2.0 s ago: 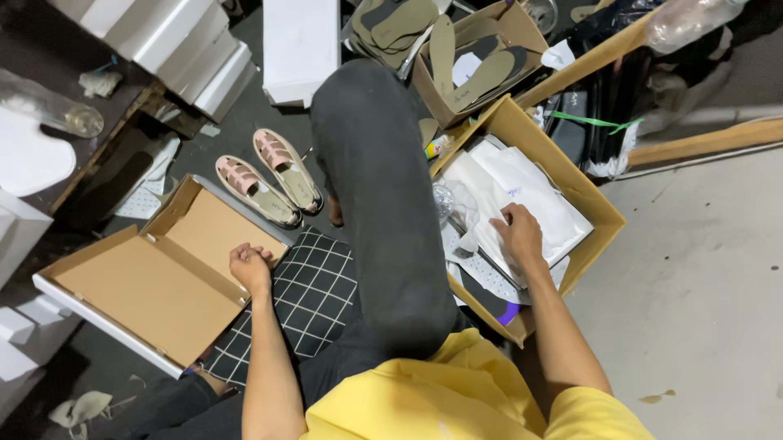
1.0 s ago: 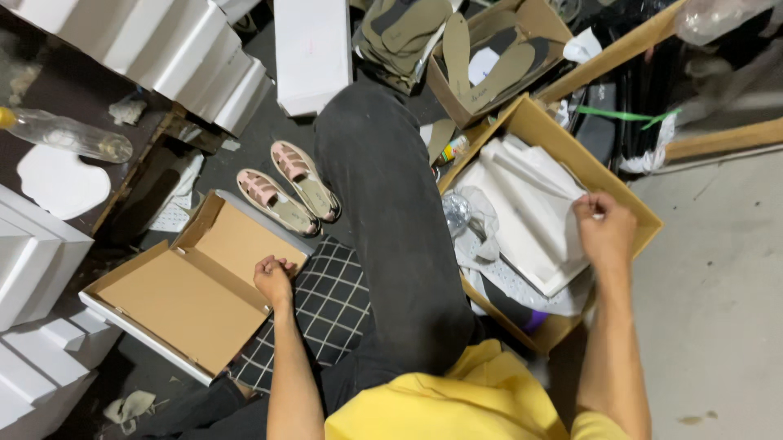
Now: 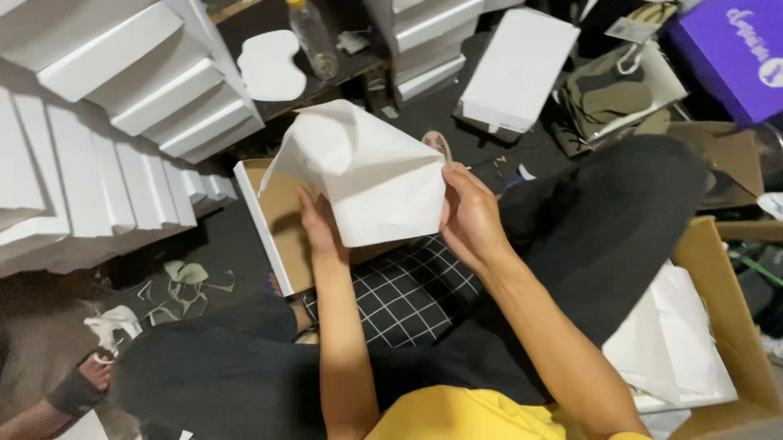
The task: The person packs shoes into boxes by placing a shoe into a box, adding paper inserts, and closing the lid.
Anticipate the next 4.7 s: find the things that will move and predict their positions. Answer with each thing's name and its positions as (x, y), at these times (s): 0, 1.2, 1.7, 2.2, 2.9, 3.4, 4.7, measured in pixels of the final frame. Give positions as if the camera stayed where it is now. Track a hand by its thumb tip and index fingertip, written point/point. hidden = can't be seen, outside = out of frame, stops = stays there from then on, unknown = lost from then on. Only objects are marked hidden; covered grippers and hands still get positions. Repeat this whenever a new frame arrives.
white tissue paper sheet: (365, 171) (361, 192) (374, 195) (383, 192) (387, 177) (393, 181) (370, 198)
left hand: (288, 189)/(332, 170) (287, 224)/(291, 242) (326, 225)/(301, 215) (376, 225)/(363, 214) (373, 240)/(342, 240) (367, 236)/(354, 232) (360, 237)/(331, 227)
right hand: (450, 174)/(445, 180) (393, 171)/(389, 168) (416, 167)/(438, 154) (410, 162)/(431, 127) (405, 163)/(404, 123) (421, 160)/(413, 132) (365, 209)/(372, 171)

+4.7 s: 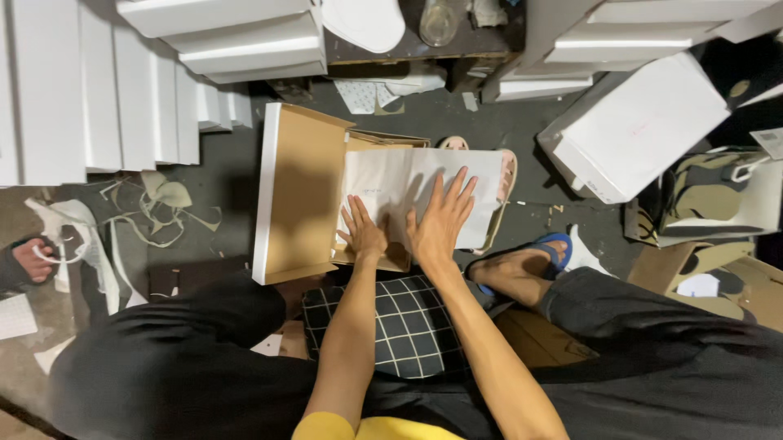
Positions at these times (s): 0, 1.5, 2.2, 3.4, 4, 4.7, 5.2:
white tissue paper sheet: (416, 196) (356, 190) (361, 194) (362, 208) (381, 218) (375, 208) (348, 188)
pink and beige shoe: (454, 144) (454, 144) (454, 144) (449, 179) (351, 185) (363, 203) (364, 234)
left hand: (384, 225)/(357, 201) (362, 233)/(349, 187) (362, 240)/(360, 188) (366, 197)/(336, 164) (373, 218)/(337, 193) (369, 218)/(350, 215) (342, 206)/(341, 220)
right hand: (413, 220)/(441, 183) (398, 156)/(395, 144) (408, 155)/(427, 136) (474, 190)/(471, 195) (406, 191)/(414, 171) (391, 234)/(399, 235) (369, 224)/(375, 218)

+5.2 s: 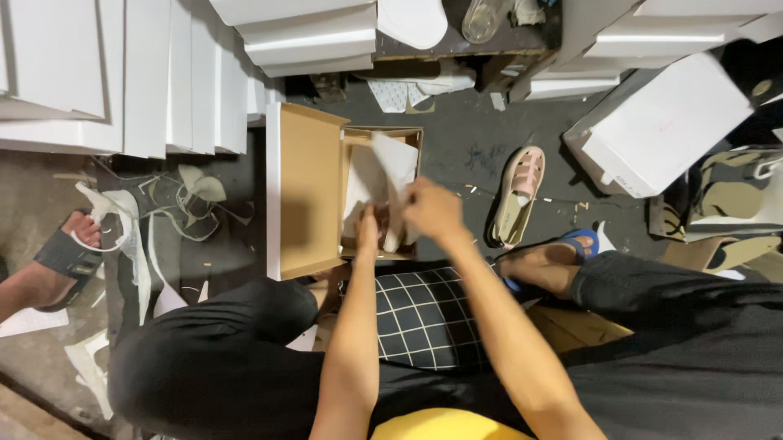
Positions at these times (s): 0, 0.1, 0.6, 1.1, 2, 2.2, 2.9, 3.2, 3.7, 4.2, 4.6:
white shoebox with brown interior: (345, 192) (345, 192) (345, 192) (345, 192) (345, 192) (345, 192) (345, 192) (346, 194) (382, 179) (385, 164) (375, 164)
white tissue paper sheet: (385, 177) (383, 179) (379, 195) (381, 196) (397, 196) stops
pink and beige shoe: (395, 226) (395, 215) (392, 155) (392, 155) hidden hidden hidden hidden hidden hidden hidden
pink and beige shoe: (517, 196) (517, 196) (517, 196) (517, 196) (376, 189) (359, 186) (365, 200) stops
left hand: (375, 198)/(370, 215) (373, 195)/(368, 208) (377, 204)/(370, 206) (355, 210)/(345, 188) (351, 166)/(341, 170) (377, 204)/(344, 182) (318, 184)/(298, 176) (298, 219)/(280, 231) (362, 225)/(345, 190) (373, 209)/(345, 165) (348, 239)/(318, 180)
right hand: (404, 213)/(408, 208) (366, 232)/(373, 227) (369, 254)/(383, 228) (437, 232)/(435, 216) (373, 240)/(372, 231) (353, 227)/(351, 222) (408, 227)/(417, 206) (409, 236)/(413, 209) (425, 221)/(426, 199) (381, 248)/(379, 235) (383, 236)/(387, 238)

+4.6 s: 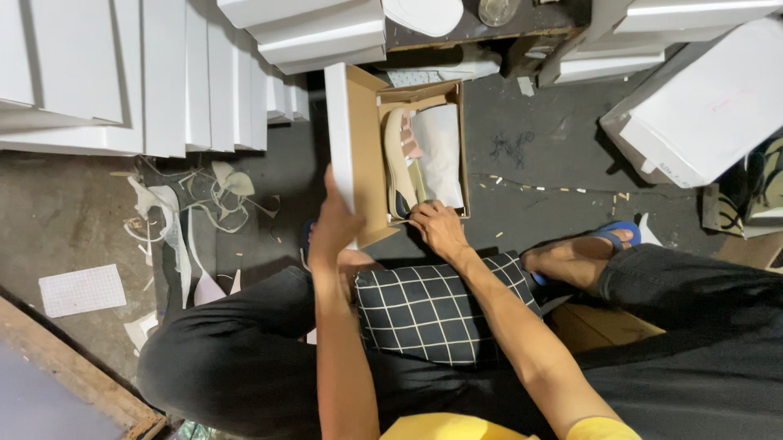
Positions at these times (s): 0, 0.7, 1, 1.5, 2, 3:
white shoebox with brown interior: (398, 153) (417, 144) (419, 147) (422, 145) (438, 154) (451, 177)
left hand: (368, 228)/(339, 169) (423, 201)/(382, 163) (420, 207)/(380, 173) (465, 209)/(421, 168) (462, 224)/(440, 189) (424, 192)/(413, 199)
right hand: (406, 226)/(410, 228) (424, 196)/(417, 187) (415, 116)/(404, 90) (432, 104)/(433, 100) (500, 131)/(507, 126) (482, 211)/(490, 216)

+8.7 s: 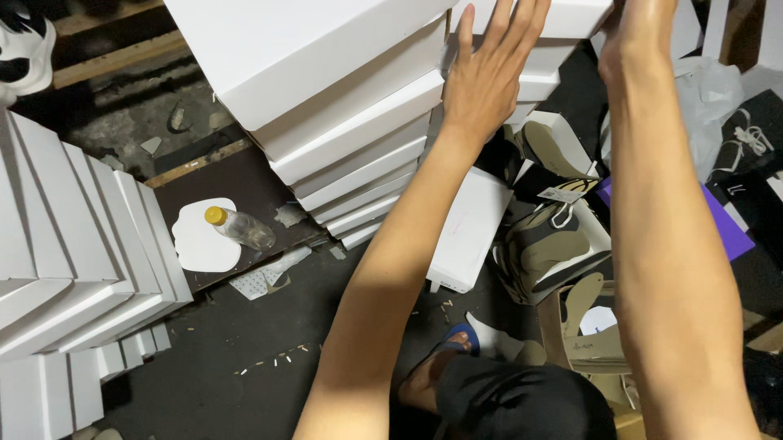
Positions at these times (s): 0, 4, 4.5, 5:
white shoebox with brown interior: (544, 17) (535, 290) (616, 293) (414, 242)
clear plastic bottle with yellow cap: (242, 227) (242, 227) (242, 227) (235, 263)
left hand: (498, 70)/outside (507, 111)/(543, 73) (286, 244)/(227, 253) (264, 264)/(223, 263)

